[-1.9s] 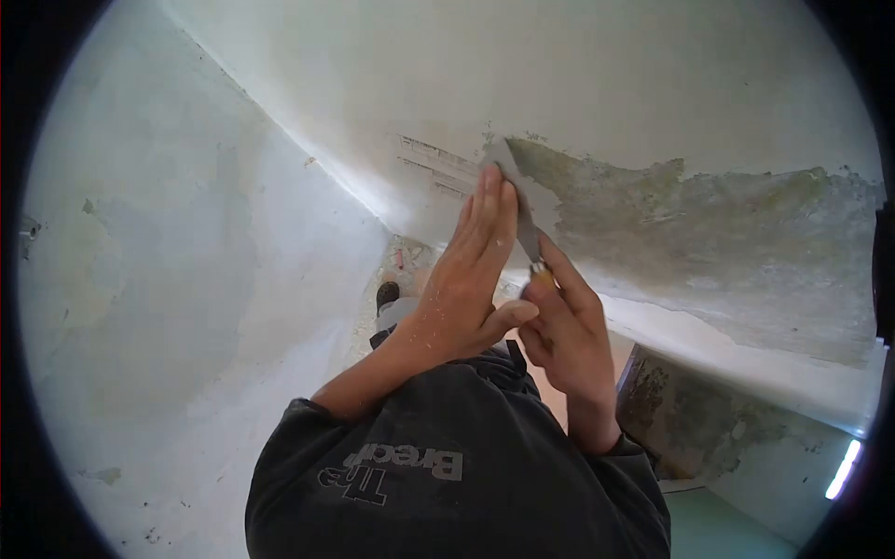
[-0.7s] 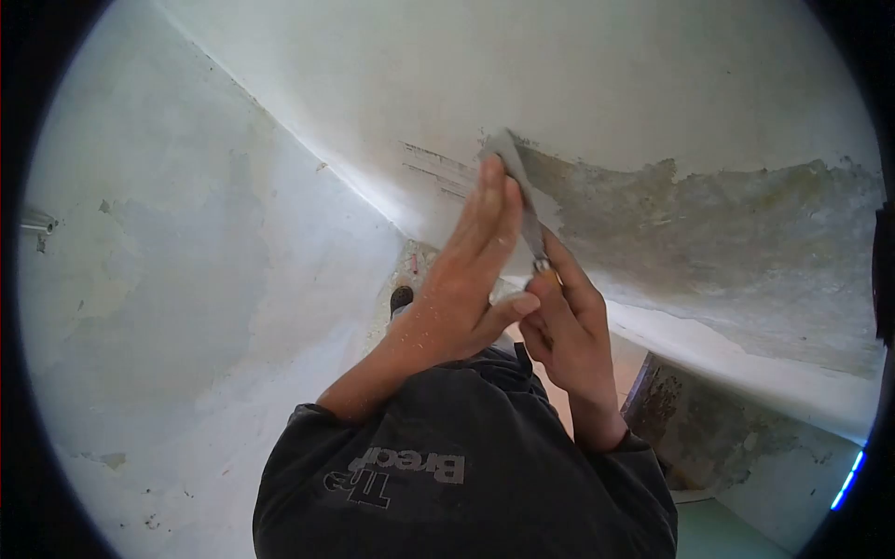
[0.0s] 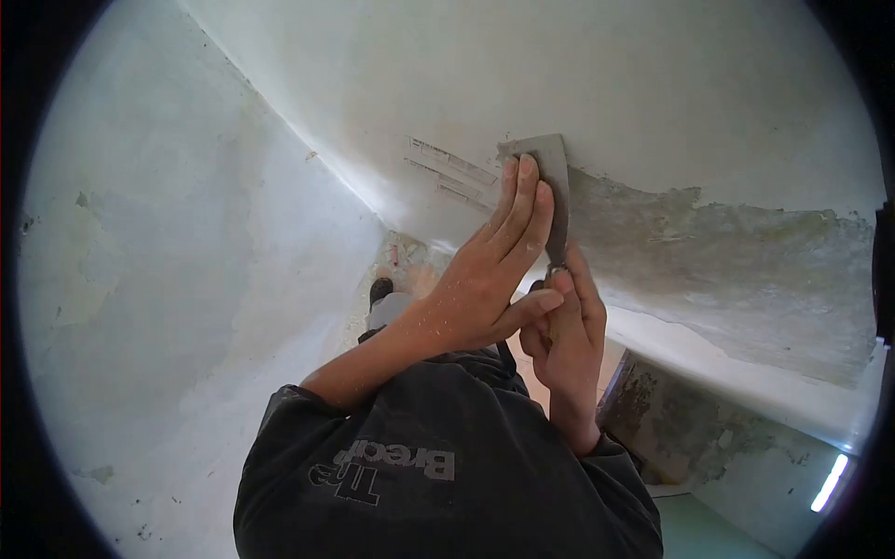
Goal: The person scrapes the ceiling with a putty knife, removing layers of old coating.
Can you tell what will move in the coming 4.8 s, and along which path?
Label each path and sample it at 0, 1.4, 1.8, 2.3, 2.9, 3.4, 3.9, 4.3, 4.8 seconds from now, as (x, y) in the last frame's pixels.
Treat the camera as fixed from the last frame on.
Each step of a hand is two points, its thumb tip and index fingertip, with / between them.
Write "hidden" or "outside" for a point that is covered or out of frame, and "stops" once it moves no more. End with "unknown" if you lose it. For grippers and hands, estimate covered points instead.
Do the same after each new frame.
putty knife with wooden handle: (558, 232) (551, 243) (544, 243) (531, 243) (526, 233) (536, 219) (549, 236) (551, 233) (567, 268)
left hand: (561, 305)/(545, 188) (541, 296)/(546, 193) (533, 303)/(541, 193) (517, 293)/(522, 200) unknown
right hand: (561, 274)/(548, 233) (537, 284)/(532, 239) (526, 290)/(524, 240) (516, 293)/(516, 248) (512, 270)/(505, 225) (506, 246)/(487, 226) (508, 264)/(485, 244) (500, 261)/(487, 240) (554, 291)/(535, 281)

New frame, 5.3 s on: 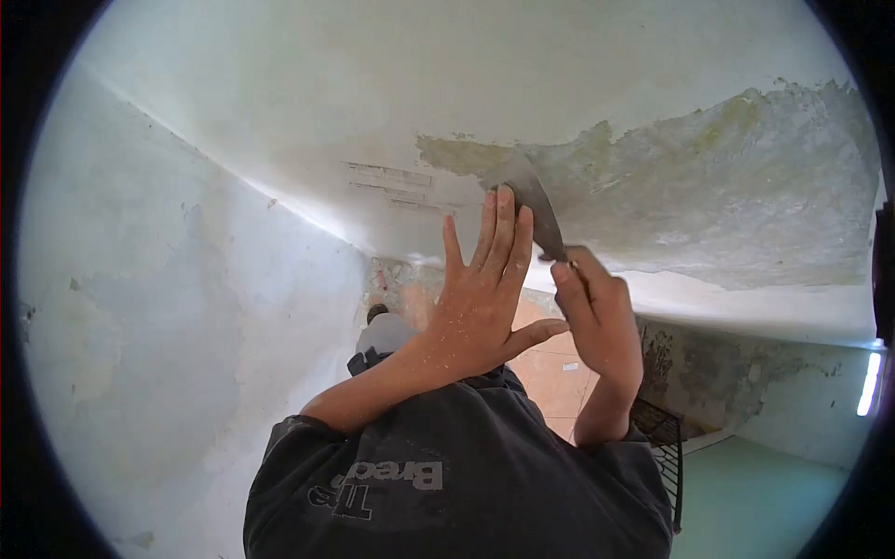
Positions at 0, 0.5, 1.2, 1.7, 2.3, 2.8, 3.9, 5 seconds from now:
putty knife with wooden handle: (548, 236) (558, 231) (549, 229) (561, 237) (553, 231) (555, 235) (574, 220) (561, 219)
left hand: (562, 323)/(519, 210) (590, 315)/(534, 191) (585, 316)/(520, 182) (591, 327)/(537, 191) (584, 311)/(528, 187) (585, 315)/(530, 190) (580, 305)/(540, 188) (579, 305)/(532, 183)
right hand: (558, 269)/(552, 260) (580, 264)/(559, 231) (564, 264)/(545, 226) (580, 271)/(557, 237) (569, 259)/(544, 226) (578, 262)/(554, 231) (604, 246)/(579, 220) (592, 248)/(567, 226)

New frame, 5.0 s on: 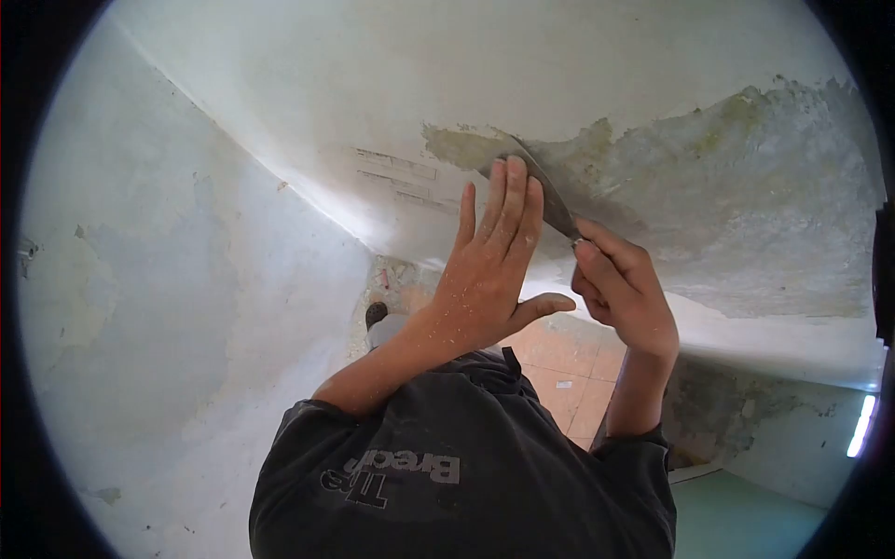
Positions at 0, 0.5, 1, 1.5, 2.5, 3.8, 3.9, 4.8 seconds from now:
putty knife with wooden handle: (561, 221) (561, 227) (565, 223) (548, 222) (553, 218) (553, 275) (548, 285) (519, 287)
left hand: (572, 310)/(533, 181) (575, 314)/(533, 188) (570, 309)/(534, 185) (568, 304)/(522, 182) (558, 299)/(526, 182) (540, 319)/(537, 232) (545, 333)/(542, 249) unknown
right hand: (590, 253)/(567, 230) (583, 252)/(558, 230) (593, 247)/(563, 226) (577, 247)/(554, 230) (579, 245)/(554, 224) (563, 321)/(556, 283) (550, 328)/(546, 286) (529, 330)/(521, 294)

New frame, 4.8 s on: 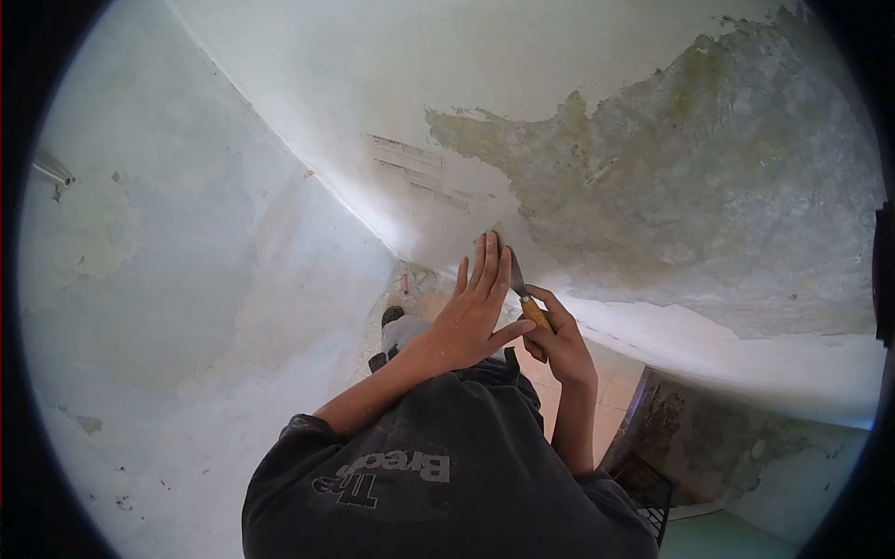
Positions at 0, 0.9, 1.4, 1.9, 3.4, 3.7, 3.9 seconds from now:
putty knife with wooden handle: (519, 282) (532, 257) (507, 204) (506, 207) (539, 223) stops
right hand: (525, 326)/(521, 290) (544, 292)/(530, 264) (514, 240)/(501, 214) (517, 238)/(502, 215) (561, 262)/(536, 217) (552, 246)/(530, 206) (551, 246)/(528, 205)

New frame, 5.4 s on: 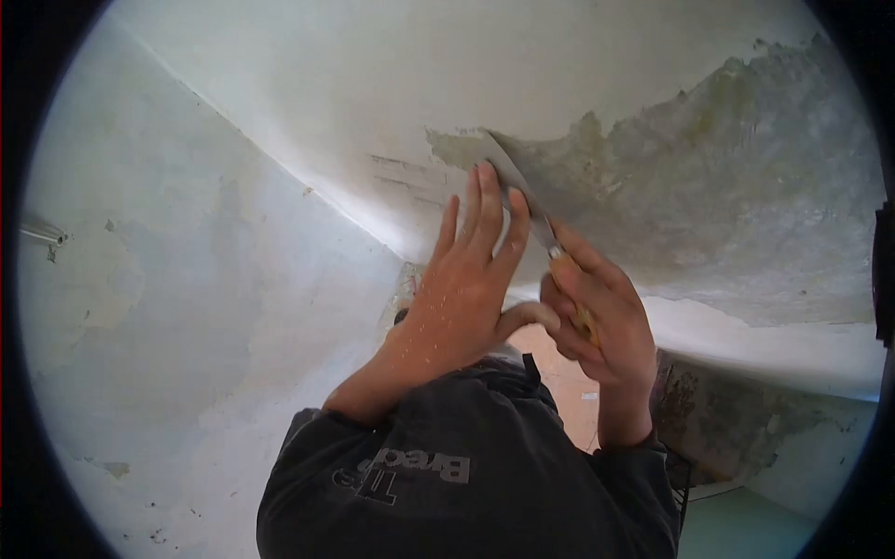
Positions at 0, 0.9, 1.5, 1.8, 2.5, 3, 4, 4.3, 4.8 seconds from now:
putty knife with wooden handle: (544, 233) (533, 229) (533, 230) (546, 242) (567, 224) (574, 222) (562, 195) (568, 213) (558, 205)
left hand: (555, 326)/(522, 204) (551, 312)/(509, 193) (544, 306)/(511, 195) (551, 319)/(523, 197) (587, 335)/(549, 205) (580, 342)/(550, 193) (578, 336)/(531, 176) (579, 349)/(537, 190) (564, 341)/(524, 173)
right hand: (569, 263)/(537, 222) (568, 270)/(533, 235) (559, 269)/(530, 234) (568, 267)/(538, 227) (560, 259)/(547, 241) (573, 272)/(585, 230) (575, 244)/(587, 206) (578, 262)/(591, 226) (571, 253)/(583, 215)

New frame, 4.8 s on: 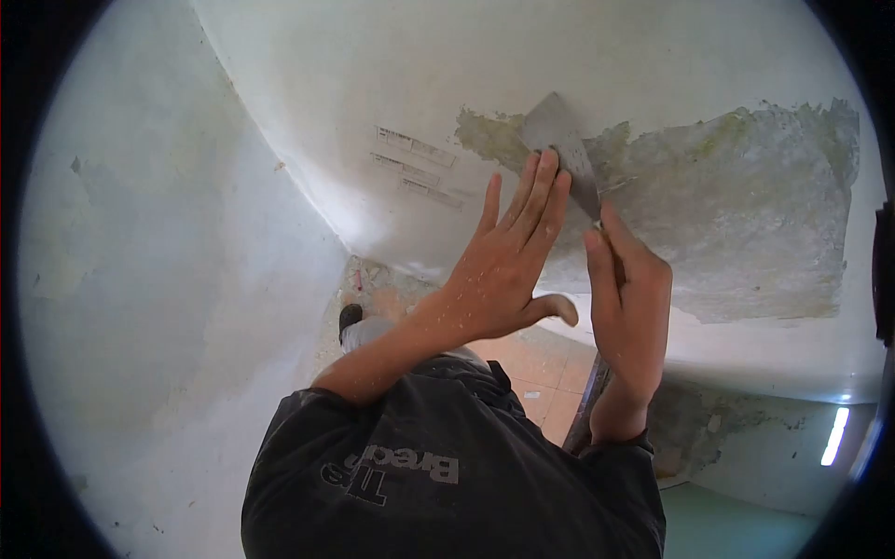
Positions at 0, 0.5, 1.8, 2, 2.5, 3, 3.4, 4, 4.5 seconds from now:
putty knife with wooden handle: (586, 196) (574, 182) (568, 185) (571, 191) (570, 189) (566, 200) (578, 190) (585, 203) (563, 185)
right hand: (595, 237)/(600, 207) (581, 223)/(587, 195) (573, 230)/(583, 200) (570, 233)/(577, 204) (573, 232)/(583, 208) (569, 243)/(574, 215) (574, 233)/(585, 205) (586, 245)/(591, 217) (570, 233)/(574, 208)

